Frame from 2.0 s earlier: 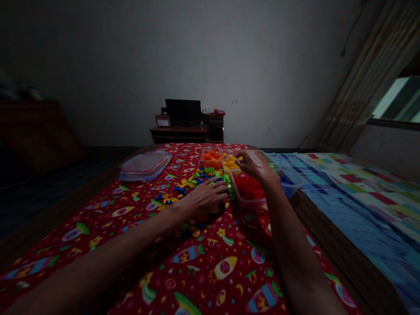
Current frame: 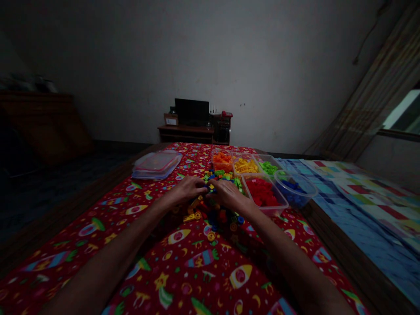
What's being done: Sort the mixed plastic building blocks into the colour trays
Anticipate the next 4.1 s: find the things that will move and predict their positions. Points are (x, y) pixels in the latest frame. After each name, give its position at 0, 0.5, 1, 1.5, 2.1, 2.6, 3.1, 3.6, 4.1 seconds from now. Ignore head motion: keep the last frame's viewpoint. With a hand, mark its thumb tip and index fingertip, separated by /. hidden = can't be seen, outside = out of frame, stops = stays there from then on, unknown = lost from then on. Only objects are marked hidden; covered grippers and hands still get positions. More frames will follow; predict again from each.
blue building block: hidden (224, 170) (293, 165) hidden hidden hidden hidden hidden hidden
blue building block: hidden hidden (200, 185) (204, 184) (211, 180) (216, 180) (221, 180) (226, 181) (296, 167)
left hand: (208, 191)/(206, 191) (210, 179)/(203, 186) (207, 177)/(208, 182) (209, 179)/(209, 183) (213, 184)/(213, 175) (205, 193)/(211, 189) stops
right hand: (208, 196)/(208, 187) (222, 175)/(223, 172) (286, 166)/(288, 165) (276, 157)/(274, 157) (214, 188)/(211, 188) (215, 196)/(211, 192) (218, 193)/(213, 192) (226, 180)/(222, 182) (291, 167)/(290, 165)

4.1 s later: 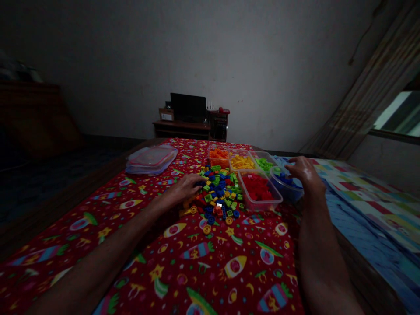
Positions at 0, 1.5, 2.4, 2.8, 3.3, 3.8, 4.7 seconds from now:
blue building block: hidden hidden hidden hidden (211, 175) (236, 163) hidden
left hand: (201, 187)/(207, 183) (211, 177)/(209, 171) (202, 186)/(207, 180) (201, 183)/(203, 182) (208, 177)/(206, 170) (201, 177)/(203, 175) (197, 184)/(199, 182)
right hand: (286, 163)/(285, 161) (213, 185)/(214, 185) (221, 179)/(218, 180) (221, 188)/(217, 183) (214, 183)/(213, 173) (235, 167)/(233, 163) (219, 191)/(217, 186)

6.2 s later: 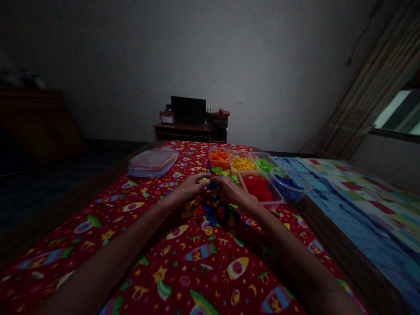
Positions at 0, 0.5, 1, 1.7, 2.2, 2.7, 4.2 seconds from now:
blue building block: (213, 184) (233, 165) (291, 166) hidden hidden hidden hidden
left hand: (211, 183)/(213, 177) (210, 181)/(211, 166) (208, 191)/(217, 187) (202, 186)/(204, 187) (198, 190)/(202, 188) (197, 180)/(200, 180) (210, 170)/(211, 170)
right hand: (214, 192)/(208, 184) (231, 169)/(230, 167) (288, 170)/(287, 168) (227, 183)/(221, 181) (215, 196)/(214, 190) (221, 194)/(217, 184) (242, 164)/(239, 158)

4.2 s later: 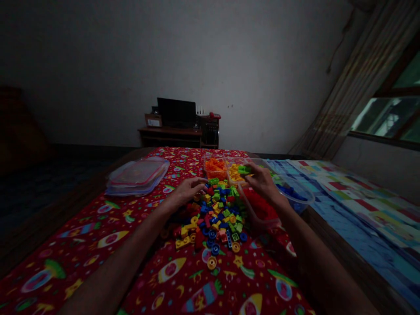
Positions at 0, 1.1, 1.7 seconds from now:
left hand: (209, 185)/(209, 183) (194, 194)/(199, 188) (192, 195)/(197, 188)

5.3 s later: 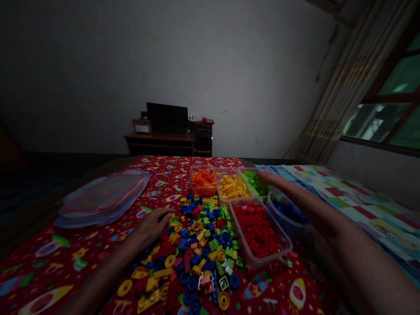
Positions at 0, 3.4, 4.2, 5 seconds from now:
left hand: (173, 214)/(175, 213) (171, 214)/(177, 214) (151, 251)/(159, 230) (175, 222)/(185, 212)

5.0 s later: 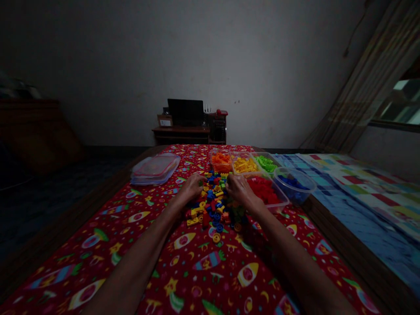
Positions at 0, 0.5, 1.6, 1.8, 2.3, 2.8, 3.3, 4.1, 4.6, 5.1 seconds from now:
left hand: (201, 187)/(207, 181) (203, 177)/(204, 173) (206, 175)/(209, 174) (205, 174)/(208, 173) (217, 192)/(220, 191) (208, 190)/(213, 191) (211, 192)/(214, 194) (211, 180)/(208, 179) (214, 183)/(215, 185) (208, 184)/(213, 184)
right hand: (228, 185)/(227, 184) (221, 185)/(221, 185) (268, 159)/(269, 156) (265, 152)/(266, 148) (229, 181)/(227, 185) (227, 188)/(222, 184) (227, 187)/(223, 182) (226, 181)/(223, 179) (215, 185)/(211, 180) (243, 165)/(239, 159)

